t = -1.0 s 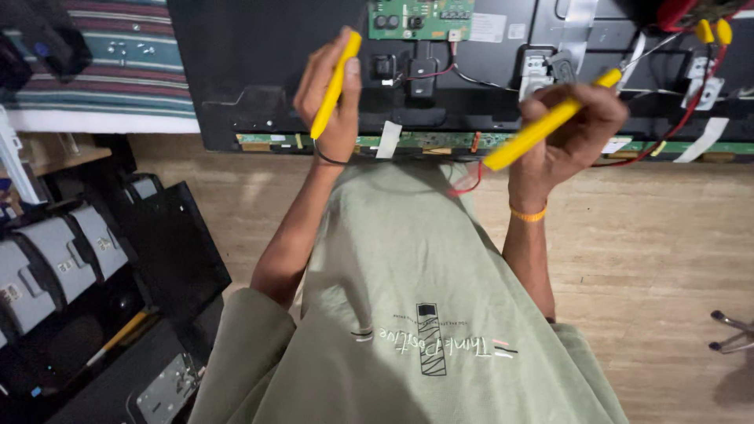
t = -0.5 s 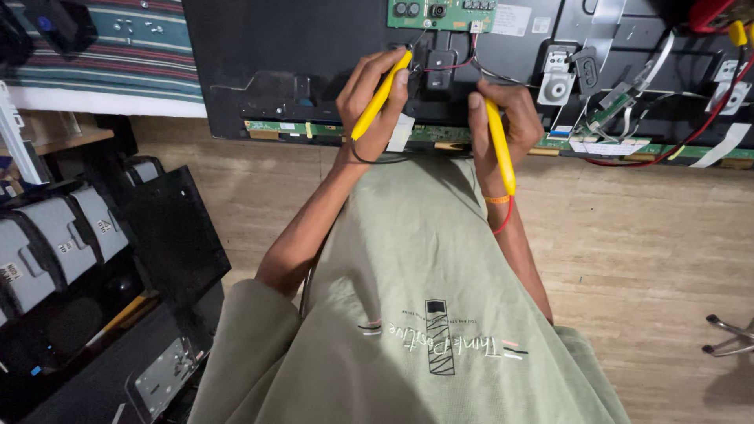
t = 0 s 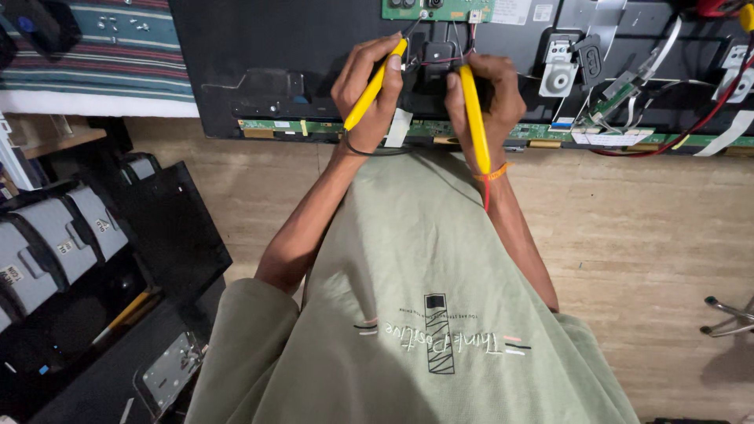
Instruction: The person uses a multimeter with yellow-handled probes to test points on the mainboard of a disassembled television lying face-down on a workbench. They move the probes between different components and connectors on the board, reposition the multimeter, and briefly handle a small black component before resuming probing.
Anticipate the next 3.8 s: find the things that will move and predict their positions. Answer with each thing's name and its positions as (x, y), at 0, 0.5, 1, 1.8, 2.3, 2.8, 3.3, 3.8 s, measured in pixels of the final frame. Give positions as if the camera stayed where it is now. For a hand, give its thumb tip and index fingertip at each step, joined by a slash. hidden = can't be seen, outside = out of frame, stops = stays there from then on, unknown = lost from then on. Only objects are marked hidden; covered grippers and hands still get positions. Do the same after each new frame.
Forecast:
yellow probe with black lead: (376, 85) (372, 82) (371, 83) (364, 82) stops
yellow probe with red lead: (475, 118) (462, 98) (457, 97) (444, 99) (606, 121) (734, 12) (704, 11) (695, 4)
red multimeter: (722, 7) hidden hidden hidden hidden outside outside outside
right hand: (457, 72)/(473, 64) (438, 56)/(450, 53) (434, 54)/(446, 52) (425, 57)/(437, 51) (635, 61)/(626, 60) outside outside outside

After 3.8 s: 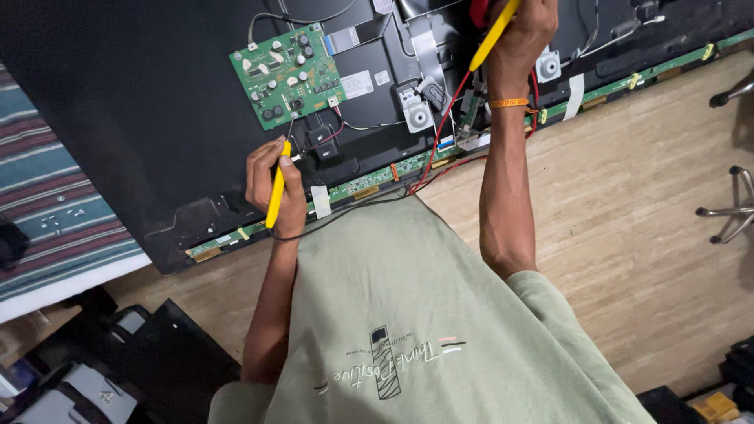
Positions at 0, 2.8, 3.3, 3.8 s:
right hand: (505, 1)/outside (520, 10)/(535, 14) unknown

